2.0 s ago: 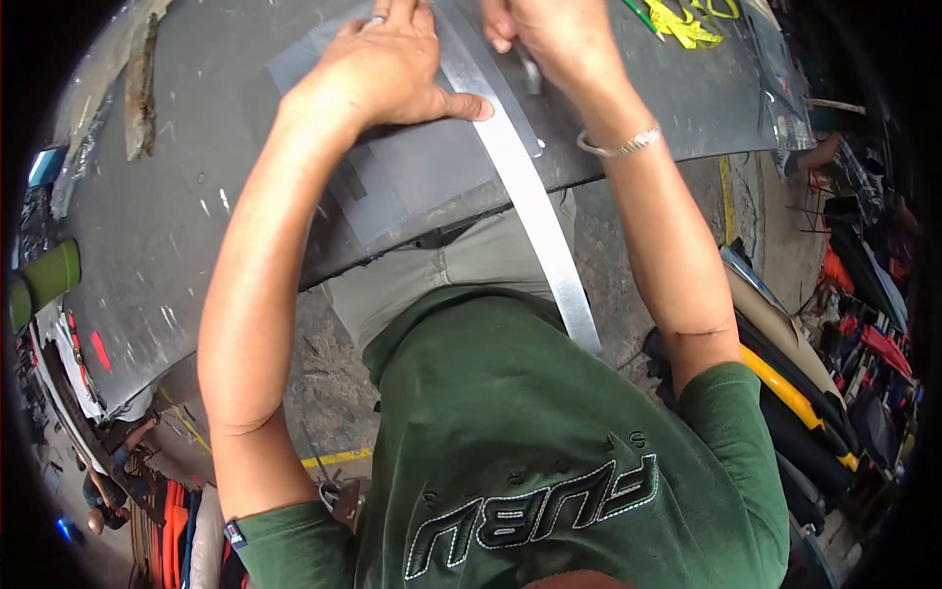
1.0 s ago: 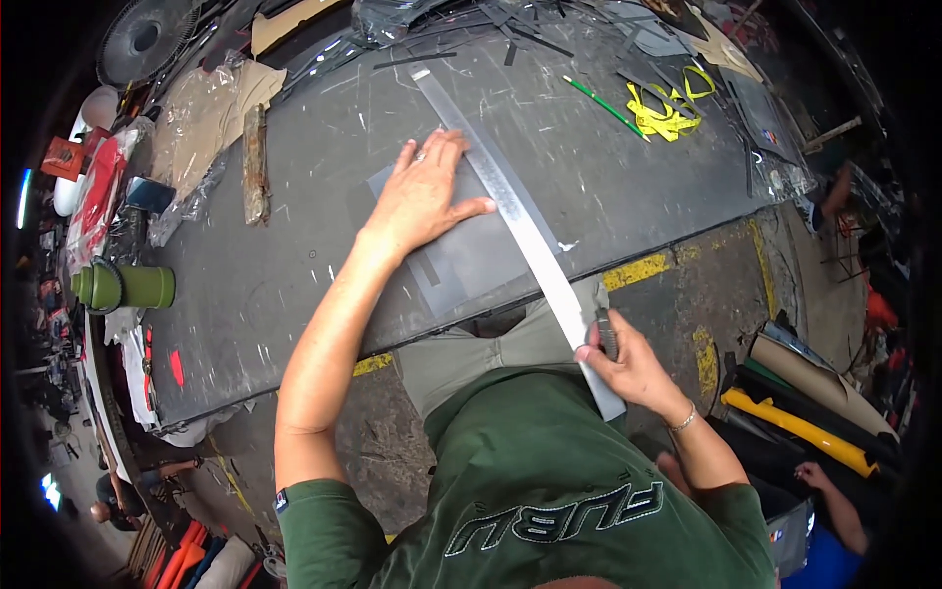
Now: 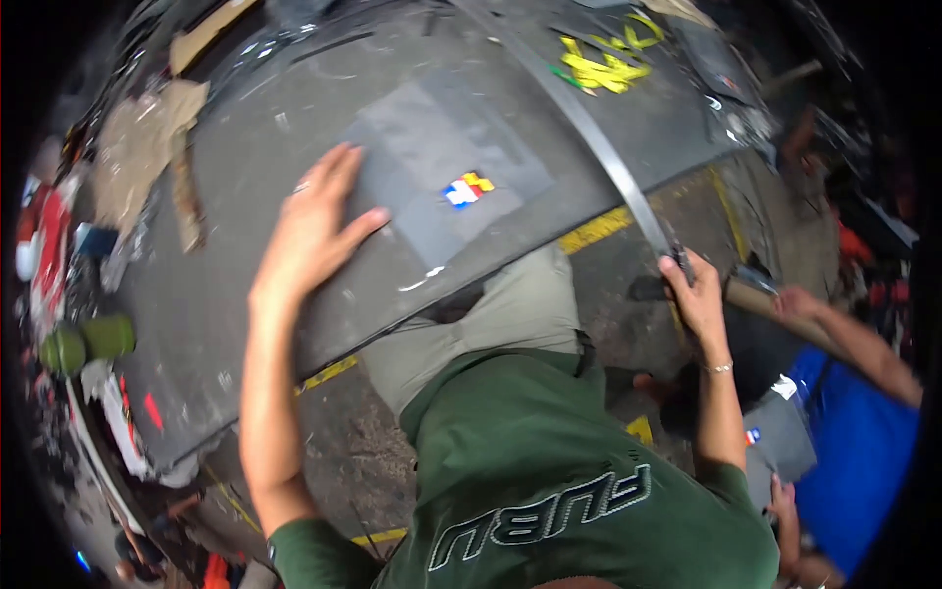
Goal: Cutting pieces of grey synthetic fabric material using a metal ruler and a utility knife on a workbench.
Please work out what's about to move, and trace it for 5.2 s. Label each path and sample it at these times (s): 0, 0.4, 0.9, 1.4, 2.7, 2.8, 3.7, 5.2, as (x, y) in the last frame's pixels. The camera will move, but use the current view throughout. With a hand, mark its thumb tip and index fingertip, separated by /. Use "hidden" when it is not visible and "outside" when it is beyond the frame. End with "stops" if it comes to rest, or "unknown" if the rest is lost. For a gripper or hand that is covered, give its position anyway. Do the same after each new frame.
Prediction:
long metal ruler: (581, 118) (605, 115) (476, 209) (451, 228) (458, 227) (460, 227) (444, 231) (464, 233)
red and black utility knife: (681, 262) (671, 271) (588, 322) (553, 314) (544, 276) (546, 277) (523, 323) (548, 293)
left hand: (386, 211)/(363, 148) (399, 250)/(363, 170) (435, 238)/(367, 156) (437, 208)/(379, 144) (443, 217)/(388, 147) (445, 218)/(388, 147) (422, 205)/(385, 141) (449, 236)/(382, 141)
right hand: (666, 258)/(674, 273) (649, 260)/(652, 272) (562, 321)/(588, 327) (530, 316)/(539, 322) (517, 285)/(512, 287) (519, 282)/(513, 284) (507, 311)/(505, 299) (517, 296)/(526, 291)

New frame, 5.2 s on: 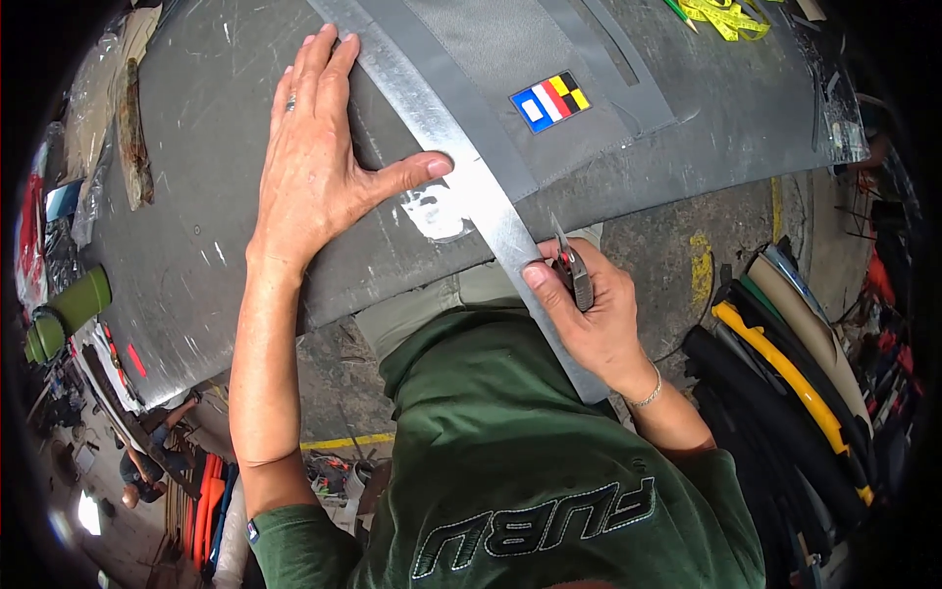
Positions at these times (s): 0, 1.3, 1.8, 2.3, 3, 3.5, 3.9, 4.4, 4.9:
long metal ruler: (468, 177) (473, 178) (475, 178) (472, 170) (456, 144) (452, 138) (453, 138) (449, 138) (464, 158)
red and black utility knife: (573, 272) (578, 267) (581, 264) (581, 262) (582, 262) (582, 268) (583, 269) (582, 269) (569, 251)
right hand: (532, 271)/(545, 260) (538, 267)/(543, 262) (542, 264)/(545, 264) (540, 263)/(547, 263) (545, 260)/(551, 262) (543, 262)/(552, 263) (543, 264)/(550, 266) (541, 264)/(553, 265) (536, 250)/(542, 249)

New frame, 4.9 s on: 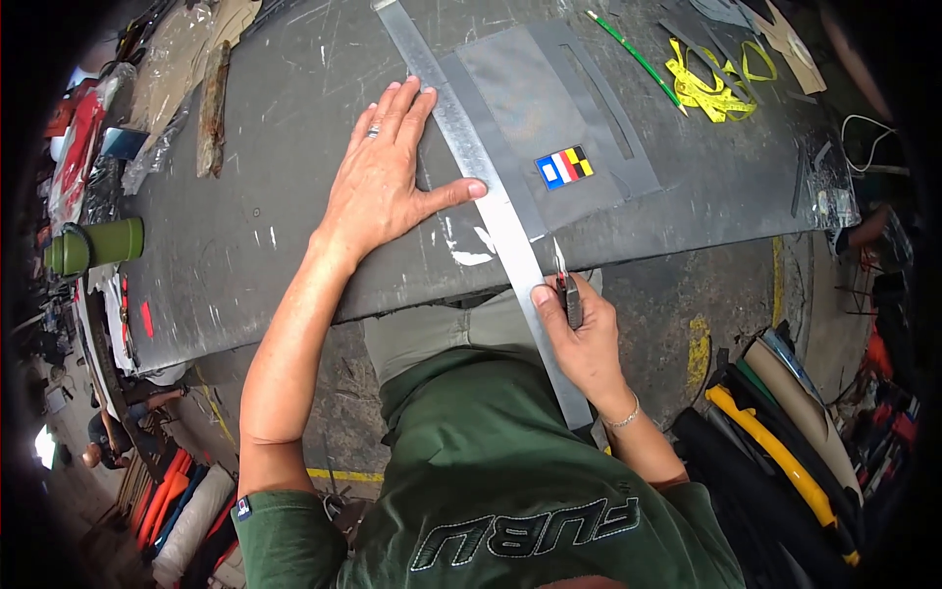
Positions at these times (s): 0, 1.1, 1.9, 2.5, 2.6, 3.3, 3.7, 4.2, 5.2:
red and black utility knife: (568, 294) (566, 288) (569, 290) (564, 291) (564, 291) (577, 299) (565, 208) (488, 112) (488, 111)
left hand: (486, 199)/(428, 94) (483, 195)/(427, 90) (482, 195)/(431, 91) (480, 190)/(430, 81) (482, 189)/(429, 80) (486, 199)/(429, 83) (490, 199)/(438, 83) stops
right hand: (541, 289)/(546, 292) (538, 284)/(545, 279) (539, 286)/(544, 287) (537, 286)/(547, 284) (537, 286)/(546, 285) (548, 303)/(563, 290) (576, 244)/(580, 177) (513, 144)/(499, 93) (516, 135)/(495, 88)

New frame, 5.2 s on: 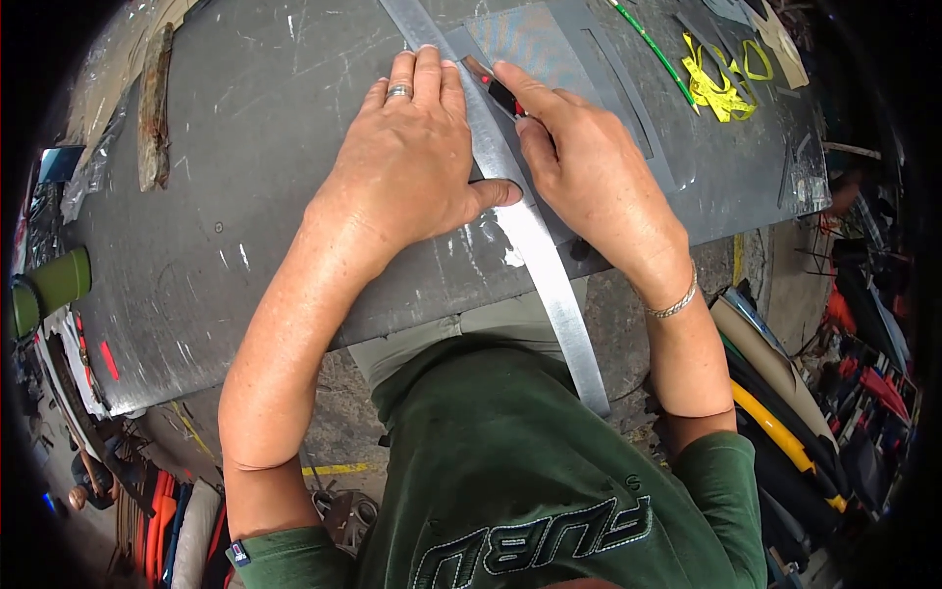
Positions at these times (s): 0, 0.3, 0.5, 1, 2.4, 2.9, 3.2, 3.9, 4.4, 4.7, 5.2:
long metal ruler: (509, 191) (513, 199) (514, 202) (523, 218) (527, 230) (527, 228) (521, 224) (524, 229) stops
red and black utility knife: (503, 97) (504, 89) (505, 95) (531, 144) (692, 302) (681, 228) (597, 144) (526, 151) stops
left hand: (506, 192)/(446, 64) (501, 186)/(448, 63) (503, 184)/(450, 61) (511, 187)/(443, 68) (499, 182)/(432, 61) (499, 183)/(428, 60) (482, 185)/(419, 67) (503, 189)/(431, 57) (482, 183)/(427, 55) unknown
right hand: (537, 127)/(513, 71) (540, 112)/(507, 61) (538, 118)/(505, 67) (566, 177)/(536, 117) (718, 331)/(713, 288) (661, 250)/(659, 205) (616, 6)/(564, 32) (526, 1)/(480, 54) (528, 2)/(482, 55) (537, 2)/(490, 56) (546, 3)/(498, 50)

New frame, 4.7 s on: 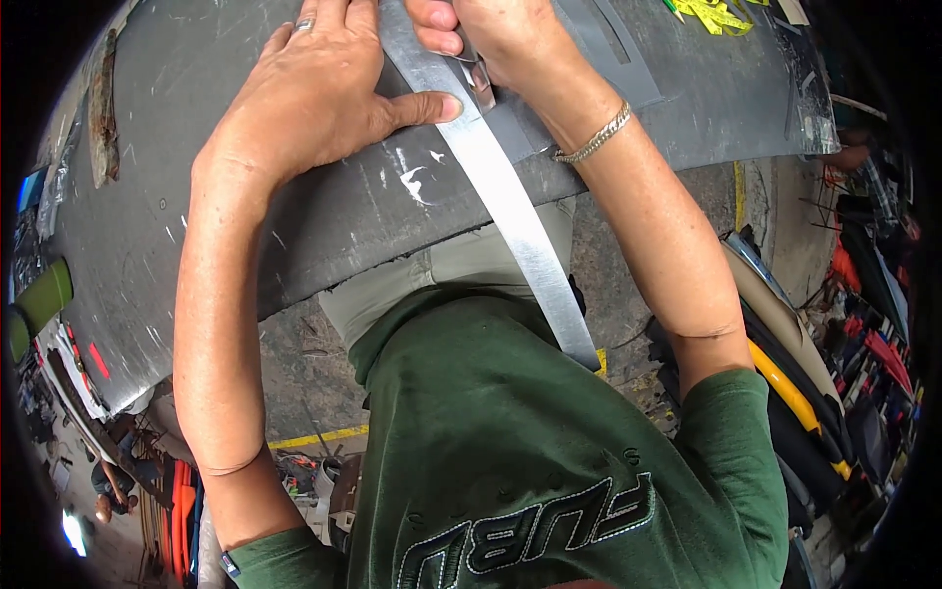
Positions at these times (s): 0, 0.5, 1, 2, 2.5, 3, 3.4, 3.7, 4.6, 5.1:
long metal ruler: (477, 153) (479, 154) (479, 153) (483, 156) (482, 152) (472, 120) (441, 168) (441, 168) (492, 137) (601, 58)
red and black utility knife: (474, 68) (476, 67) (478, 68) (475, 90) (465, 67) (696, 104) (714, 155) (651, 162) (597, 290) (654, 293)
grey fabric panel with flag patch: (577, 44) (577, 44) (577, 44) (577, 44) (577, 44) (577, 44) (577, 44) (577, 44) (577, 44) (435, 14)
right hand: outside outside outside outside outside (784, 150)/(765, 121) (694, 222)/(676, 163) (644, 198)/(622, 154) (576, 279)/(577, 272) (633, 269)/(635, 276)

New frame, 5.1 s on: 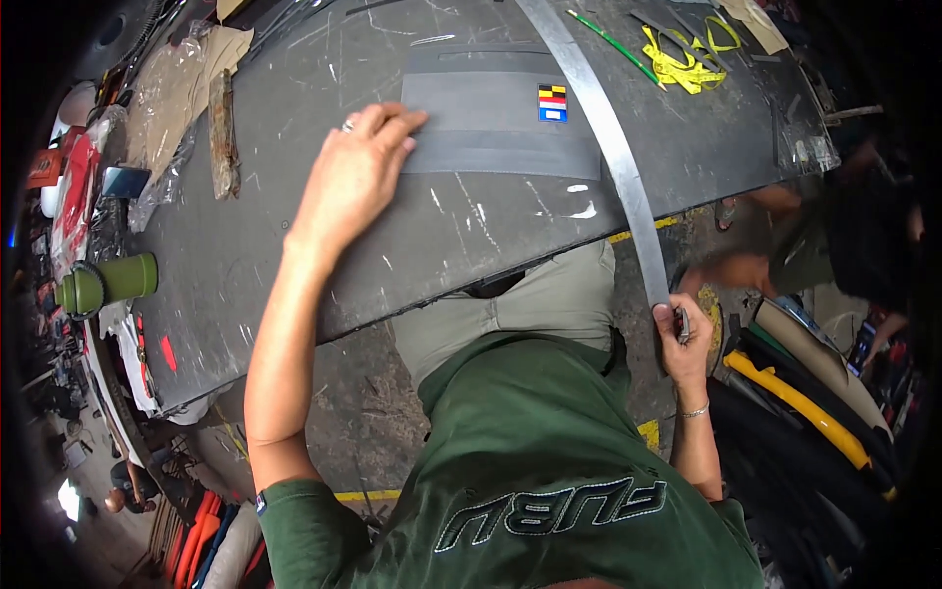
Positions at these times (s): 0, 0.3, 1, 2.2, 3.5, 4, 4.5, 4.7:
long metal ruler: (609, 135) (600, 134) (516, 182) (479, 192) (462, 171) (469, 180) stops
red and black utility knife: (681, 324) (677, 317) (636, 350) (570, 276) (582, 269) (579, 270) (576, 276) (575, 281)
left hand: (417, 142)/(422, 118) (423, 179)/(422, 132) (469, 201)/(419, 132) (458, 181)/(407, 111) stops
right hand: (661, 304)/(665, 313) (651, 299)/(656, 308) (604, 341)/(614, 341) (543, 275)/(534, 281) (553, 273)/(542, 290) (548, 274)/(538, 289) (545, 279)/(535, 290) (543, 281)/(534, 289)

